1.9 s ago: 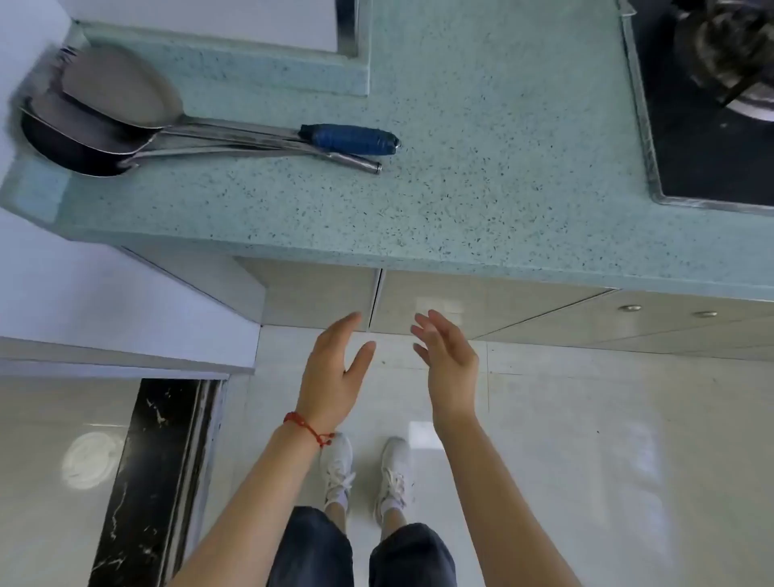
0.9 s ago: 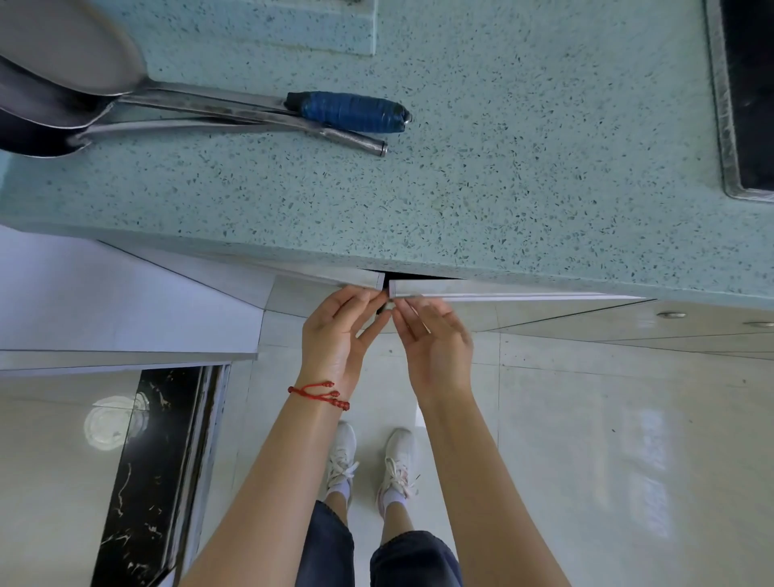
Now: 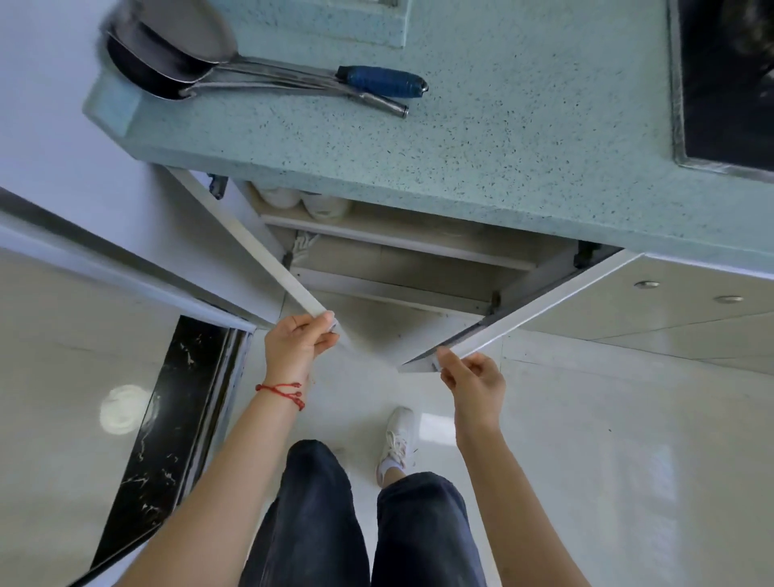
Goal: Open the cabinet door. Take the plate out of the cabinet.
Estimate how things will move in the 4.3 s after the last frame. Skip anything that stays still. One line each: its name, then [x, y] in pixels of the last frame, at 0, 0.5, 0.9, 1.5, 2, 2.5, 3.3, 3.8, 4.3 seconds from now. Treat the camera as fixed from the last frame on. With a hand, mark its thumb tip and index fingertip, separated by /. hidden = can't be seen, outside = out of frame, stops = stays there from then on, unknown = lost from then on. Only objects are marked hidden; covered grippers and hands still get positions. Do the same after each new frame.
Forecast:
beige cabinet door: [260, 260] [236, 286] [229, 293] stops
beige cabinet door: [520, 315] [521, 340] [529, 353] [548, 365] [587, 367] stops
left hand: [330, 311]/[324, 316] [268, 361]/[256, 368] [223, 384]/[216, 388] [196, 390]/[190, 398] [239, 425]/[251, 430] [337, 429]/[333, 388] [403, 316]/[397, 291] [422, 293]/[416, 272] [426, 285]/[420, 267]
right hand: [438, 349]/[459, 368] [475, 401]/[482, 415] [513, 443]/[518, 463] [595, 491]/[595, 500] [550, 509]/[555, 498] [426, 447]/[441, 416] [457, 323]/[466, 307] [447, 299]/[455, 288] [443, 285]/[450, 274]

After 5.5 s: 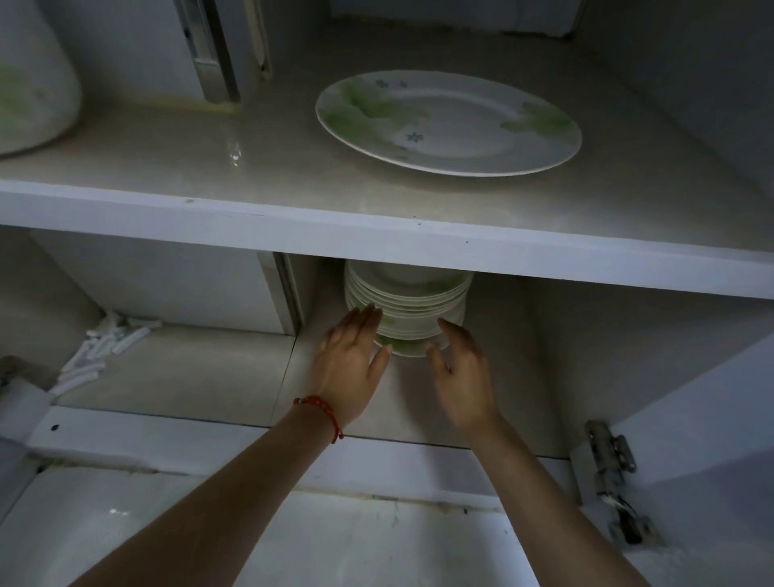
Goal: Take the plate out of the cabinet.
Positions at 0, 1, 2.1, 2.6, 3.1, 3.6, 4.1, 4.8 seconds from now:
white plate with green leaf pattern: [409, 274] [406, 265] [408, 269] [415, 271] [418, 271] [413, 278] [402, 304] [380, 365]
left hand: [387, 342]/[377, 303] [384, 281]/[353, 268] [383, 292]/[359, 270] [387, 293]/[358, 282] [391, 302]/[370, 291] [380, 300]/[380, 296] [352, 319]/[353, 307] [314, 359]/[310, 337]
right hand: [429, 340]/[439, 317] [431, 285]/[452, 280] [431, 300]/[455, 280] [436, 301]/[456, 278] [439, 306]/[443, 287] [447, 316]/[453, 292] [451, 351]/[456, 319] [453, 393]/[450, 353]

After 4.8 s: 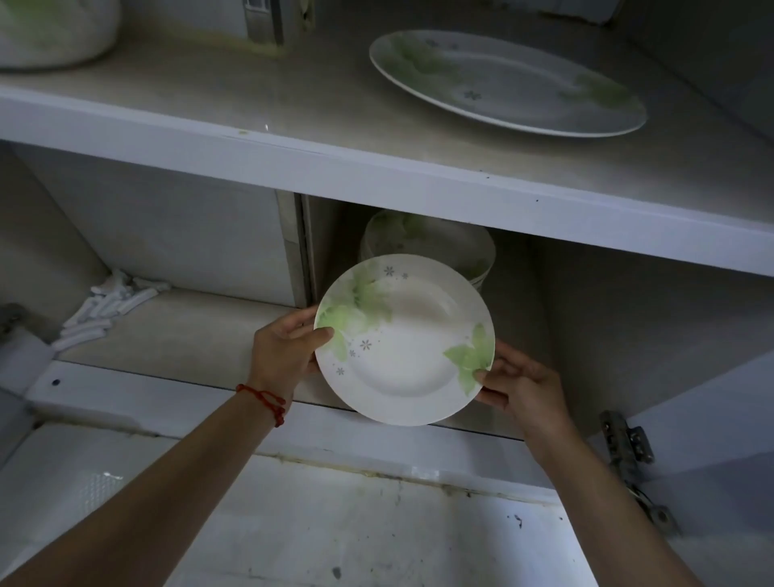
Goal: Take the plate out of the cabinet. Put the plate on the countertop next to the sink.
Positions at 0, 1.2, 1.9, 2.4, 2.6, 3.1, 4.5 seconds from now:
white plate with green leaf pattern: [404, 339] [292, 369] [246, 468] hidden hidden hidden hidden
left hand: [332, 330]/[330, 307] [190, 378]/[183, 354] [58, 510]/[57, 456] unknown
right hand: [472, 375]/[473, 334] [388, 393]/[380, 345] [401, 510]/[383, 427] unknown

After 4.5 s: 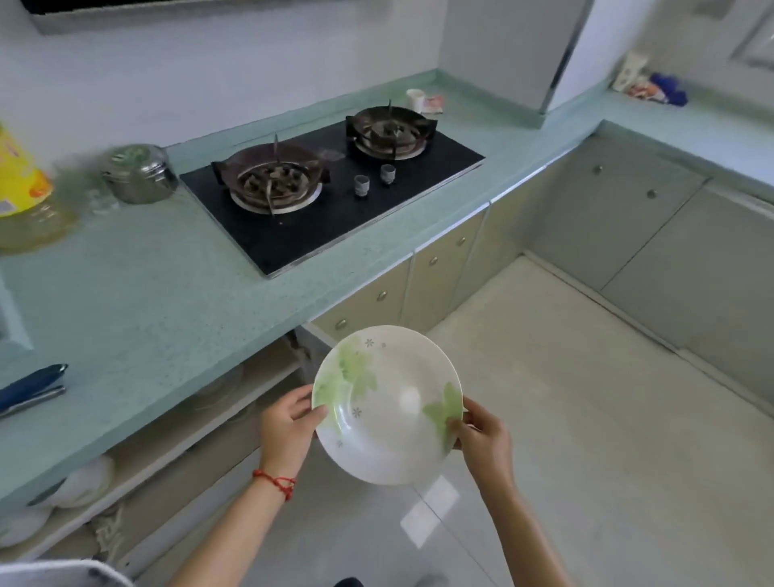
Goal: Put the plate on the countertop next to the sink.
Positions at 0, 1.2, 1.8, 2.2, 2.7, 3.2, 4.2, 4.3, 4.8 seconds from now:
white plate with green leaf pattern: [387, 404] [673, 406] [702, 335] [762, 297] [749, 243] [750, 198] [752, 154] [748, 148] [737, 142]
left hand: [328, 409]/[323, 385] [618, 372]/[620, 357] [657, 309]/[657, 297] [710, 279]/[706, 268] [710, 229]/[709, 219] [711, 189]/[710, 181] [725, 143]/[718, 141] [721, 138]/[715, 135] [709, 135]/[705, 133]
right hand: [456, 431]/[439, 397] [732, 466]/[737, 440] [753, 381]/[756, 364] outside outside outside outside outside [764, 156]/[768, 143]

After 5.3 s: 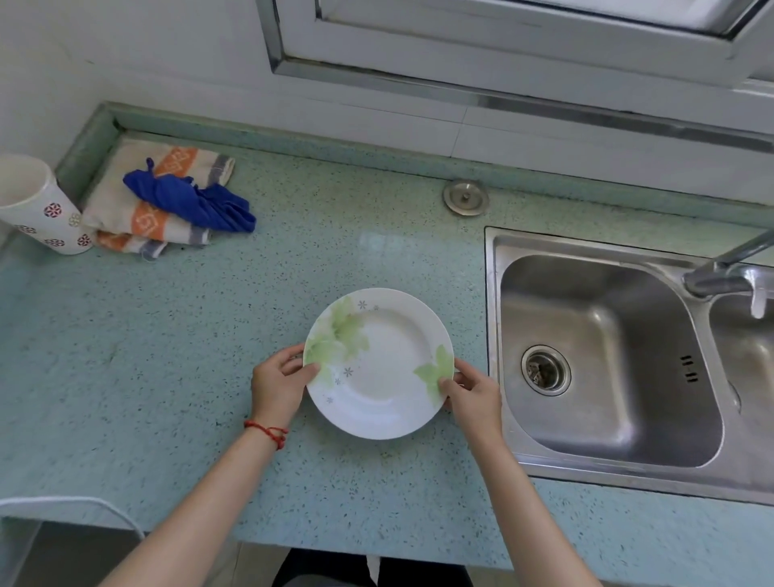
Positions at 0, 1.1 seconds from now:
white plate with green leaf pattern: [379, 363] [350, 353]
left hand: [317, 366]/[309, 344] [289, 361]/[275, 342]
right hand: [442, 384]/[437, 356] [415, 364]/[413, 342]

